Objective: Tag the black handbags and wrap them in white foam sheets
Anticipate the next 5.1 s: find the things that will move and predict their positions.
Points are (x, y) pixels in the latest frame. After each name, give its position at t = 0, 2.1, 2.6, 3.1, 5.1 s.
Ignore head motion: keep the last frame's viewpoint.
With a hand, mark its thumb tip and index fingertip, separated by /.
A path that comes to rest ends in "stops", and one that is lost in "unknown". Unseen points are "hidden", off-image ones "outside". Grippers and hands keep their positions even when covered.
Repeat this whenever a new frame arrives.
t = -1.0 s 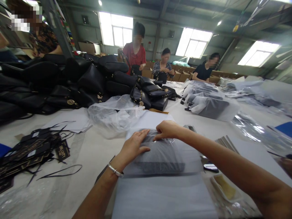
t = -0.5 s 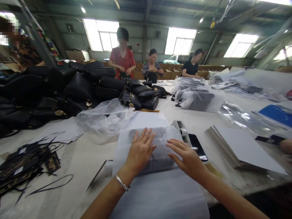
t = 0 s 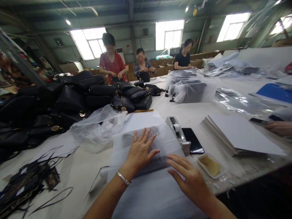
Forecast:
black handbag wrapped in white foam: (148, 149) hidden (195, 102) stops
left hand: (158, 150)/(155, 136) (119, 110)/(117, 105) (115, 97)/(114, 97) (120, 95)/(119, 96) (41, 185)/(42, 185)

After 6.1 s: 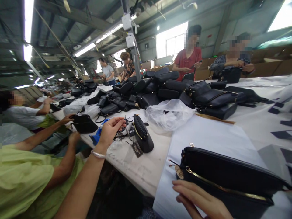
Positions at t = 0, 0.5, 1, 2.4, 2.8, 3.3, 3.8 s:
black handbag with gold medallion: (228, 179) (228, 179) (228, 179) (223, 177) (221, 178) (221, 175) (222, 175)
black hang tag with string: (124, 127) (192, 215) (199, 203) hidden hidden hidden hidden
left hand: (125, 120)/(124, 119) (183, 184)/(184, 170) (191, 179)/(193, 181) (186, 162)/(184, 156) (186, 161)/(183, 156) (186, 161)/(185, 152) (172, 148)/(173, 144)
right hand: (180, 197)/(171, 184) (180, 192)/(176, 181) (196, 184)/(194, 178) (194, 168)/(189, 162) (195, 168)/(190, 162) (193, 166)/(189, 163) (194, 173)/(195, 162)

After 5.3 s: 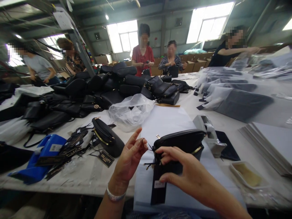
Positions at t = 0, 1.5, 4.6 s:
black handbag with gold medallion: (179, 148) (178, 150) (89, 115)
black hang tag with string: (159, 185) (157, 157) hidden
left hand: (140, 142)/(140, 129) (151, 147)/(141, 130) unknown
right hand: (162, 174)/(157, 151) (157, 152)/(152, 130) (175, 164)/(170, 153)

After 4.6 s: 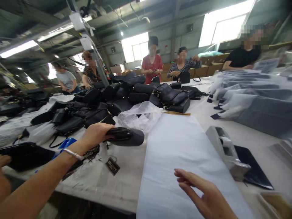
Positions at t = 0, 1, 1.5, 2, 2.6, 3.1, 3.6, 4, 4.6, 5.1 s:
black handbag with gold zipper: hidden (176, 160) (179, 155) stops
white foam sheet: (182, 161) (182, 161) (182, 161) (182, 161) (182, 161) (174, 130) (174, 126) (180, 127) (181, 151) (183, 161)
right hand: (181, 184)/(175, 170) (201, 168)/(200, 156) (200, 159)/(200, 150) (257, 196)/(254, 179) (213, 134)/(215, 135) (181, 119)/(181, 118) (184, 114)/(183, 115) (199, 142)/(193, 141) (205, 166)/(196, 163) (212, 179)/(197, 171)

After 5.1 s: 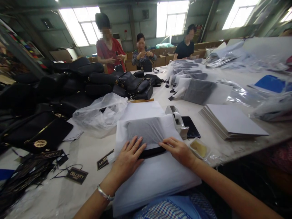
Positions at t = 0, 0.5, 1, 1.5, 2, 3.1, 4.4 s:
white foam sheet: (148, 140) (152, 155) (151, 155) (148, 139) stops
left hand: (141, 156)/(147, 144) (141, 159)/(146, 147) (143, 156)/(144, 145) (139, 146)/(142, 144) (131, 151)/(141, 147) (137, 134)/(141, 128) (145, 145)/(149, 136)
right hand: (168, 145)/(159, 143) (166, 182)/(165, 176) (162, 159)/(163, 163) (156, 146)/(155, 133) (166, 141)/(160, 141) (160, 129)/(161, 130) (191, 133)/(189, 135)

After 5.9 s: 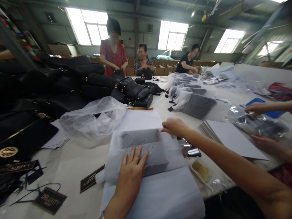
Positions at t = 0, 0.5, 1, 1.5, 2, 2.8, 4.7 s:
strip of clear tape: hidden hidden (188, 154) (189, 154) (132, 149) (135, 148) hidden
left hand: (142, 163)/(148, 152) (142, 163)/(148, 152) (142, 163)/(147, 152) (129, 157)/(139, 146) (128, 152)/(128, 135) (127, 152)/(128, 136) (43, 172)/(50, 161)
right hand: (161, 131)/(166, 129) (186, 140)/(184, 142) (192, 154)/(189, 157) (197, 157)/(190, 156) (136, 151)/(140, 149) (147, 133)/(146, 129) unknown

